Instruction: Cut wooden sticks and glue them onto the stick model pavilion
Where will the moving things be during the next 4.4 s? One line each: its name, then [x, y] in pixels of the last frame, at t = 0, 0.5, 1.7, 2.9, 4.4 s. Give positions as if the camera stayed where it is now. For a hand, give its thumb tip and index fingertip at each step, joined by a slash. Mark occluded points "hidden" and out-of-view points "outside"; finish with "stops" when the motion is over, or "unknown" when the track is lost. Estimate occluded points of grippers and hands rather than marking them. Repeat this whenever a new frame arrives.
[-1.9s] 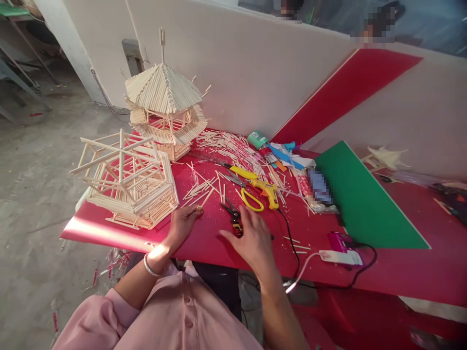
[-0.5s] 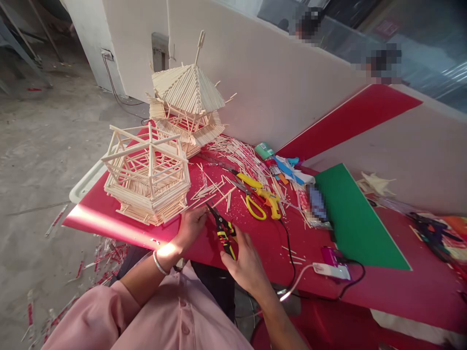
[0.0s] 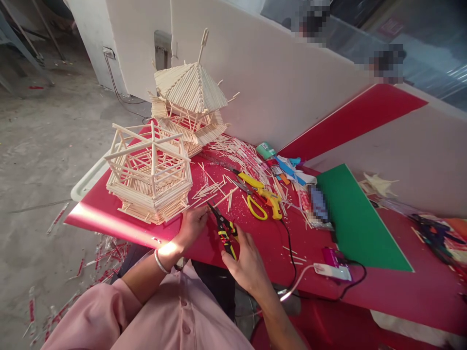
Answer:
black and yellow cutting pliers: [225, 229] [224, 227] [235, 234] [238, 251] [251, 235]
short wooden stick: hidden hidden [219, 219] [223, 226] [204, 220]
left hand: [205, 213]/[211, 219] [207, 212]/[213, 217] [223, 217]/[222, 225] [231, 225]/[228, 233] [218, 217]/[217, 218]
right hand: [226, 249]/[234, 223] [226, 247]/[234, 222] [236, 255]/[232, 236] [240, 273]/[226, 243] [242, 239]/[246, 221]

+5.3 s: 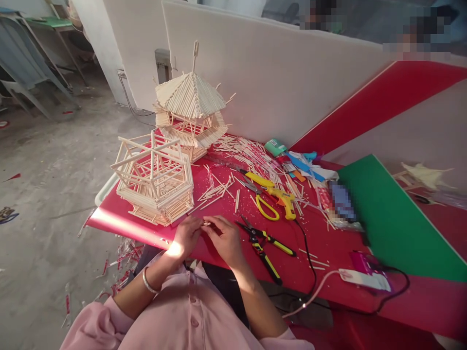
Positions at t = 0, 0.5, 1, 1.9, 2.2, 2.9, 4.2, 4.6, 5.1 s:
yellow hot glue gun: [284, 200] [284, 200] [284, 200] [284, 200] [277, 206] [256, 223] [248, 222] stops
left hand: [202, 224]/[209, 228] [200, 226]/[208, 228] [199, 227]/[205, 231] [202, 223]/[201, 230] [202, 223]/[201, 231] [212, 225]/[210, 233] [213, 230]/[210, 240] [212, 233]/[210, 243] [208, 230]/[209, 239]
right hand: [205, 224]/[201, 219] [200, 225]/[198, 223] [201, 225]/[198, 223] [260, 205]/[262, 195] unknown

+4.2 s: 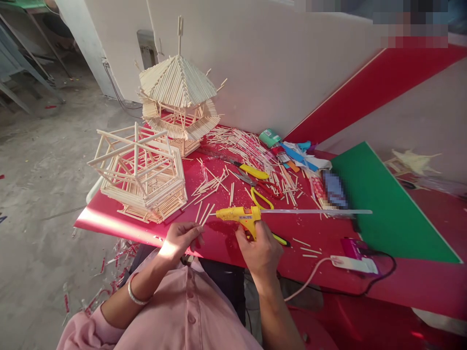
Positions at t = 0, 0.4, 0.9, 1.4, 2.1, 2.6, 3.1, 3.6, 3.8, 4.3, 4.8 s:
yellow hot glue gun: [242, 216] [248, 213] [245, 214] [242, 218] [240, 220] [274, 201] [271, 199] stops
short wooden stick: [204, 216] [204, 215] [204, 215] [204, 215] [203, 216] [199, 213] [194, 213] [195, 211] [195, 211] [199, 212] [199, 211]
left hand: [206, 226]/[204, 236] [206, 229]/[204, 239] [201, 226]/[203, 234] [201, 226]/[204, 234] [199, 226]/[202, 234] [195, 223]/[198, 229] [192, 222]/[194, 228] [194, 222]/[195, 228] [195, 223]/[195, 229] [194, 222]/[196, 229] [193, 220]/[194, 227]
right hand: [244, 225]/[247, 225] [250, 222]/[252, 224] [247, 224]/[249, 225] [245, 227]/[246, 229] [245, 229]/[245, 228] [275, 209]/[276, 206] [216, 214]/[216, 215] [219, 222]/[218, 222] [219, 223]/[216, 221] [204, 210]/[202, 211] [204, 210]/[202, 210]

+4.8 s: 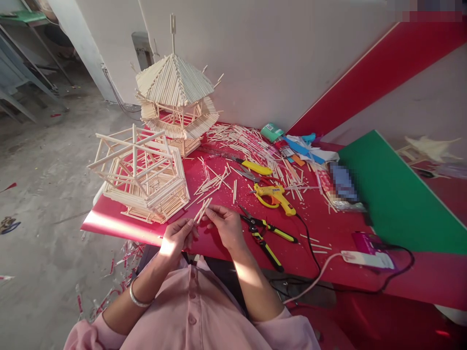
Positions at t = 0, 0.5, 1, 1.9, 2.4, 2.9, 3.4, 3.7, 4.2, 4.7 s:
short wooden stick: [206, 209] [202, 210] [204, 211] [204, 212] [203, 212] [201, 211] [198, 211] [195, 211] [191, 212] [188, 215]
left hand: [195, 219]/[197, 226] [193, 219]/[196, 228] [196, 221]/[198, 234] [199, 223]/[199, 236] [200, 223]/[200, 234] [200, 223]/[201, 232] stops
right hand: [206, 208]/[204, 209] [204, 209]/[203, 209] [205, 210]/[203, 210] [204, 212]/[203, 211] [201, 218]/[200, 215] [199, 221]/[198, 217] [213, 207]/[211, 206] [206, 213]/[208, 214] [206, 212]/[206, 217] [196, 214]/[199, 218]

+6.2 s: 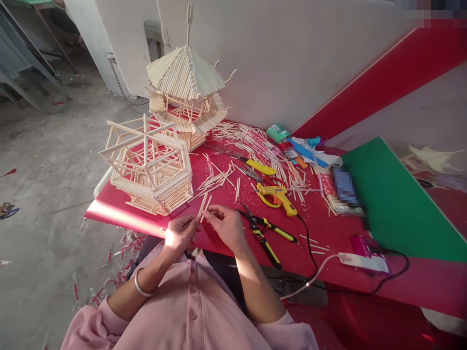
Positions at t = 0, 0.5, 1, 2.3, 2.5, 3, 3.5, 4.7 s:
left hand: [202, 217]/[201, 223] [201, 219]/[200, 228] [201, 219]/[201, 224] [203, 223]/[201, 215] [205, 221]/[203, 211] [207, 219]/[208, 210] [206, 222]/[212, 214] [197, 224]/[211, 211]
right hand: [203, 210]/[204, 212] [201, 210]/[204, 211] [200, 211]/[204, 202] [202, 212]/[204, 207] [206, 216]/[204, 211] [208, 220]/[205, 205] [208, 220]/[207, 205] [208, 217]/[209, 202]

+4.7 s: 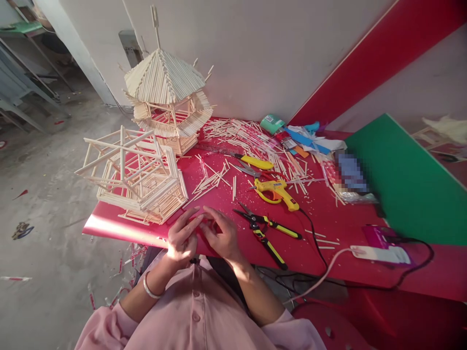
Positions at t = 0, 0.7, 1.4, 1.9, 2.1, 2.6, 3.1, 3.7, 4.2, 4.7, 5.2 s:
short wooden stick: hidden [205, 224] [207, 216] [207, 214] [207, 216] [205, 218] [206, 219] [213, 221] [213, 217] [205, 225] hidden
left hand: [192, 231]/[202, 216] [196, 224]/[203, 220] [197, 227]/[201, 224] [193, 220]/[196, 217] [194, 220]/[195, 217] [193, 220]/[194, 220] [194, 220]/[195, 222] [199, 224]/[200, 222] [195, 223]/[198, 223] [197, 223]/[194, 226] [202, 226]/[199, 230]
right hand: [202, 223]/[201, 207] [211, 215]/[211, 200] [215, 211]/[214, 203] [223, 212]/[220, 207] [223, 215]/[220, 210] [222, 218]/[218, 215] [222, 219]/[218, 217] [232, 220]/[228, 216] [229, 215]/[227, 212] [216, 221]/[212, 212] [205, 229]/[198, 229]

